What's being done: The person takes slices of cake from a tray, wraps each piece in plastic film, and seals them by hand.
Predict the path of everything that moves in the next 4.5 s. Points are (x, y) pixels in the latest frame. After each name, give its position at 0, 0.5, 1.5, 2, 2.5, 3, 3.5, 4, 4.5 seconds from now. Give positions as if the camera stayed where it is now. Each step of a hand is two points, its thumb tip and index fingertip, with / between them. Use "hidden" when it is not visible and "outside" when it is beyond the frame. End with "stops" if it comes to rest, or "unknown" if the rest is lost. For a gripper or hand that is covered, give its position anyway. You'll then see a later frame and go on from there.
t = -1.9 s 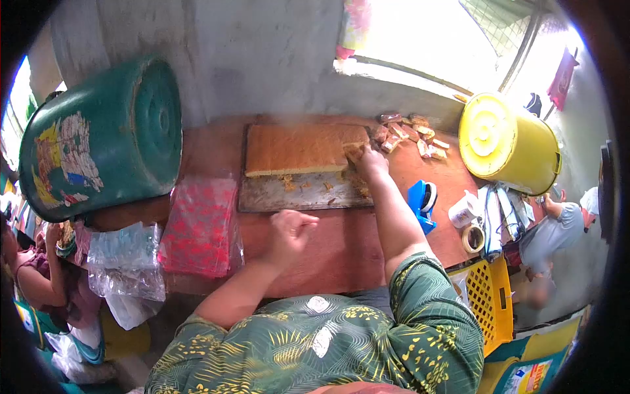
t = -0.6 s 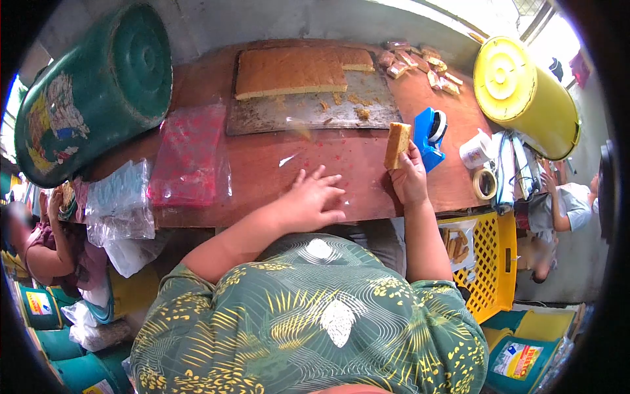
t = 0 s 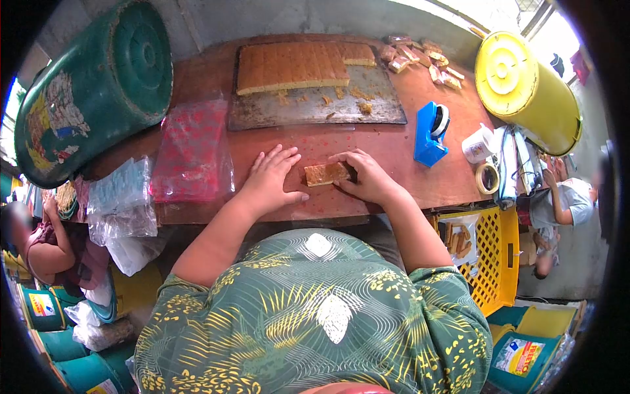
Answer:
golden cake slice: (325, 174) (327, 175) (326, 179) (326, 180) (325, 180) (325, 180) (344, 155) (340, 178) (340, 178)
clear red-printed plastic wrapper: (317, 172) (328, 175) (326, 177) (326, 176) (325, 179) (325, 179) (344, 157) (341, 177) (340, 176)
left hand: (303, 199)/(296, 155) (316, 139)/(308, 137) (320, 184)/(327, 154) (298, 178)/(305, 175) (292, 178)/(286, 174) (294, 180)/(296, 178) (327, 162)/(330, 146) (338, 198)/(339, 158) (338, 196)/(340, 162)
right hand: (340, 186)/(332, 159) (349, 223)/(346, 217) (341, 181)/(342, 172) (350, 176)/(349, 176) (357, 179)/(364, 172) (356, 180)/(352, 175) (347, 186)/(362, 155) (411, 157)/(421, 142) (435, 147)/(439, 154)

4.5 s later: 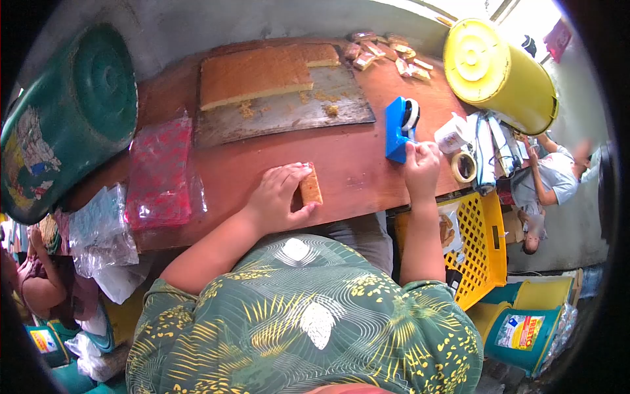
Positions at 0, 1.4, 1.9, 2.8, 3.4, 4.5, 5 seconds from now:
golden cake slice: (310, 186) (390, 37) hidden hidden hidden hidden hidden
golden cake slice: (305, 78) (305, 78) (308, 74) (371, 148) (368, 146) (294, 187) (294, 187)
clear red-printed plastic wrapper: (310, 185) (389, 36) hidden hidden hidden hidden hidden
clear red-printed plastic wrapper: hidden hidden hidden (157, 174) (257, 161) (295, 176) (297, 170)
left hand: (310, 205)/(308, 172) (293, 150)/(293, 130) (296, 163)/(288, 128) (169, 185)/(161, 185) (278, 184)/(280, 188) (266, 179)/(263, 153) (272, 155)/(267, 148)
right hand: (406, 144)/(411, 150) (378, 73)/(385, 72) (309, 86)/(311, 57) (367, 157)/(379, 140) (364, 157)/(378, 139) (319, 194)/(320, 166) (335, 118)/(343, 97)

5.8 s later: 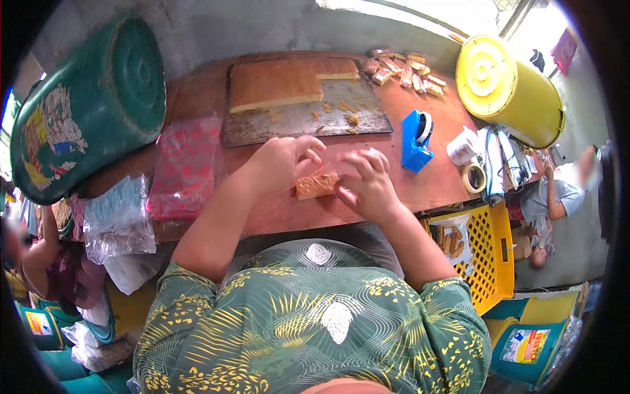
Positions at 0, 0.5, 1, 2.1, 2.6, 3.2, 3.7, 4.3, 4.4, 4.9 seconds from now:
golden cake slice: (317, 186) (319, 187) (317, 190) (317, 198) (316, 192) (325, 192) stops
clear red-printed plastic wrapper: (320, 175) (319, 185) (319, 187) (317, 198) (316, 191) (325, 191) stops
strip of clear tape: hidden hidden hidden hidden hidden hidden (422, 142) (425, 151) (427, 157) (327, 194)
left hand: (314, 164)/(317, 149) (315, 191)/(322, 161) (287, 187)/(292, 184) (287, 206)/(291, 202) (296, 197)/(291, 188) (324, 212)/(327, 173) (330, 215)/(331, 179) (328, 212)/(327, 181) stops
right hand: (339, 188)/(340, 180) (332, 193)/(333, 183) (343, 186)/(338, 185) (348, 195)/(343, 191) (340, 207)/(339, 195) (330, 212)/(329, 204) (424, 141)/(419, 150) (422, 157)/(422, 168) (423, 160)/(424, 171) (328, 217)/(330, 209)

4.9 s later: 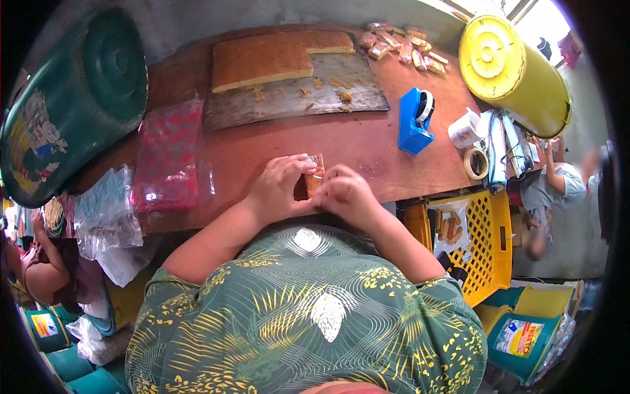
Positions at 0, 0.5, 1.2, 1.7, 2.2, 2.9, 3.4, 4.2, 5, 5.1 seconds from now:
golden cake slice: (314, 177) (316, 178) (414, 75) stops
golden cake slice: (305, 65) (305, 65) (307, 63) (308, 58) (377, 115) (377, 130) (303, 159) (306, 167) stops
clear red-printed plastic wrapper: (314, 176) (316, 177) (414, 75) stops
clear red-printed plastic wrapper: hidden hidden hidden hidden (170, 150) (270, 145) (296, 165) (306, 160) (309, 166) (309, 166)
left hand: (315, 201)/(311, 168) (306, 149)/(308, 130) (304, 152)/(299, 119) (302, 145)/(301, 120) (188, 167)/(179, 167) (286, 165)/(288, 166) (285, 196)/(274, 152) (297, 126)/(292, 112) (305, 168)/(311, 131) (301, 169)/(309, 135)
right hand: (317, 204)/(319, 196) (317, 202)/(312, 152) (307, 78)/(313, 52) (309, 70)/(317, 50) (378, 128)/(388, 112) (376, 143)/(387, 126) (318, 173)/(317, 144) (328, 209)/(327, 201) (323, 174)/(324, 162) (322, 170)/(324, 159)

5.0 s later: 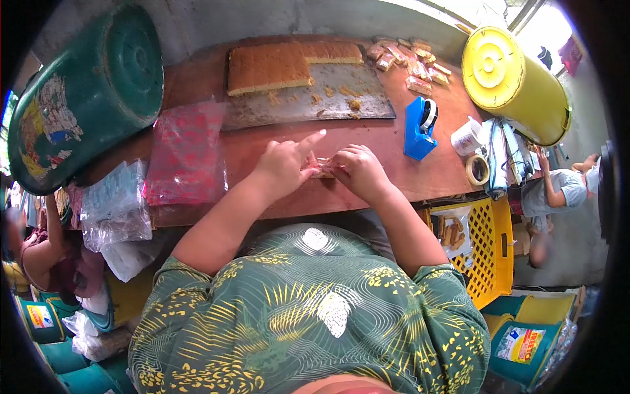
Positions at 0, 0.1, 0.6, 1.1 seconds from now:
left hand: (317, 168)/(324, 133) (312, 170)/(321, 137) (293, 164)/(297, 163) (283, 162)/(277, 159)
right hand: (333, 175)/(334, 163) (332, 171)/(335, 161) (337, 168)/(337, 167) (346, 166)/(352, 161)

